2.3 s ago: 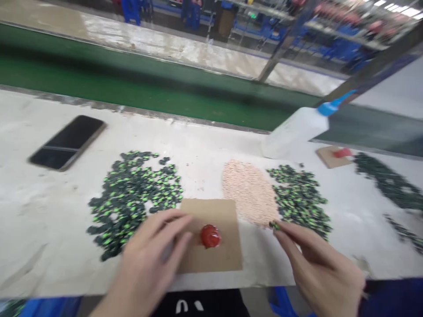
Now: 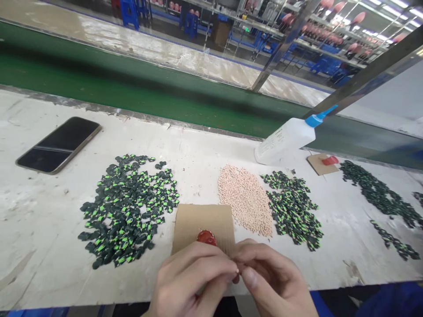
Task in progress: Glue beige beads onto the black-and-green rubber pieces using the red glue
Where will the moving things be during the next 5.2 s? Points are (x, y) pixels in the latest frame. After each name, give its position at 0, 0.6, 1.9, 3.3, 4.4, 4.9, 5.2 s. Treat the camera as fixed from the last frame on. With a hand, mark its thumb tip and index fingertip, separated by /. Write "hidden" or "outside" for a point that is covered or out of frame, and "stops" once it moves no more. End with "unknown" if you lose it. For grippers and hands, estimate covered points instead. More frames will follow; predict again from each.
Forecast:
beige bead: (237, 270) (229, 256) (231, 278) hidden hidden hidden hidden
left hand: (219, 266)/(236, 277) (191, 260)/(205, 255) (213, 274)/(220, 274) (203, 258)/(209, 257) unknown
right hand: (242, 266)/(239, 264) (233, 256)/(227, 263) (232, 275)/(229, 280) (229, 277)/(230, 272) (264, 222)/(252, 222) (267, 216)/(265, 217) (257, 220)/(253, 217)

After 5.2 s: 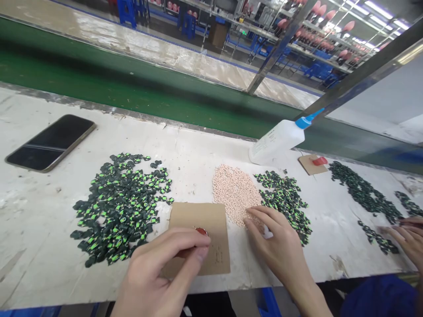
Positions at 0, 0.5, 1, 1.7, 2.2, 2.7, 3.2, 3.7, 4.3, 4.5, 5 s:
black-and-green rubber piece: hidden hidden hidden hidden hidden hidden (186, 256) (216, 273) (214, 278) (214, 280) hidden
beige bead: hidden hidden hidden (228, 265) (221, 270) (212, 249) (221, 254) (224, 271) (220, 276) (218, 278) hidden
left hand: (201, 247)/(214, 252) (190, 247)/(206, 251) (212, 251)/(229, 258) (211, 261)/(222, 274) unknown
right hand: (249, 218)/(246, 215) (260, 213)/(252, 212) (251, 235)/(252, 230) (223, 266)/(226, 268) (221, 263)/(219, 274) (218, 250)/(210, 256) (221, 251)/(219, 260) (222, 268)/(221, 274) (215, 277)/(214, 297) (213, 278)/(212, 276) (293, 215)/(288, 216)

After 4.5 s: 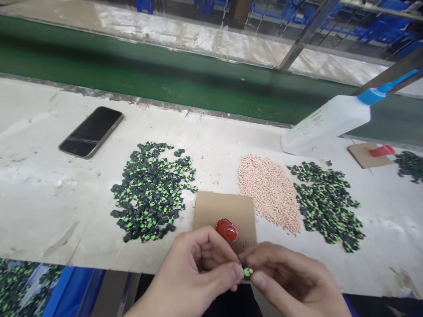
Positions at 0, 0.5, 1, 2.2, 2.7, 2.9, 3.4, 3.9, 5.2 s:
black-and-green rubber piece: hidden hidden hidden hidden (246, 270) (235, 263) (212, 249) (210, 248) (244, 266)
beige bead: hidden hidden hidden (296, 267) (265, 276) (256, 279) (241, 240) (243, 241) (249, 266)
left hand: (243, 272)/(235, 270) (191, 191)/(199, 187) (196, 190)/(194, 187) unknown
right hand: (245, 270)/(245, 267) (340, 213)/(332, 214) (306, 230)/(300, 230) (300, 262)/(283, 269) (264, 279)/(264, 281) (255, 280)/(256, 288) (246, 244)/(238, 249) (249, 244)/(241, 247) (246, 266)/(243, 273)

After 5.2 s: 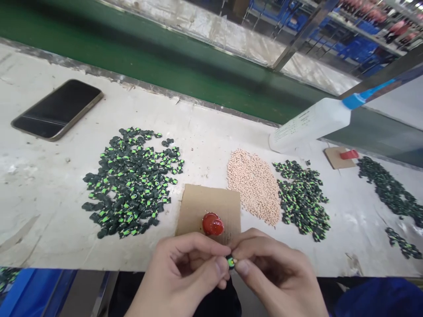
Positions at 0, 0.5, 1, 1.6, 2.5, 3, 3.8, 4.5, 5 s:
black-and-green rubber piece: (230, 262) (254, 244) (270, 232) hidden hidden hidden hidden hidden hidden
black-and-green rubber piece: hidden hidden hidden hidden hidden hidden hidden (199, 241) (230, 261)
beige bead: hidden hidden hidden hidden hidden (263, 259) (240, 243) (232, 240) (241, 261)

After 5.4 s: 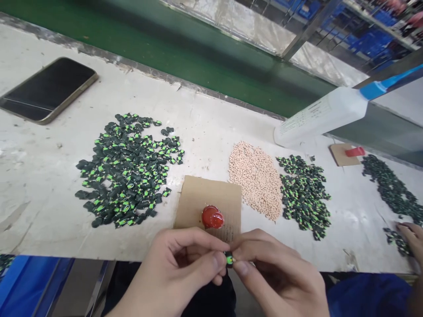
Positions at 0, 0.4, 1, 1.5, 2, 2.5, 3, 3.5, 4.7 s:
black-and-green rubber piece: hidden hidden hidden hidden hidden (223, 232) (220, 239) (217, 245) hidden
beige bead: hidden hidden hidden hidden hidden hidden (255, 253) (238, 250) (229, 229)
left hand: (222, 253)/(232, 258) (230, 253)/(224, 255) (158, 169)/(160, 174) (152, 166)/(154, 165) (158, 169)/(152, 170) (224, 233)/(248, 246) (229, 246)/(248, 266) (221, 246)/(231, 265) (166, 235)/(191, 211)
right hand: (231, 257)/(229, 269) (230, 255)/(229, 260) (316, 200)/(306, 203) (269, 190)/(256, 191) (283, 191)/(280, 191) (282, 240)/(278, 231) (246, 264)/(262, 241) (236, 248)/(235, 262) (233, 229)/(230, 236)

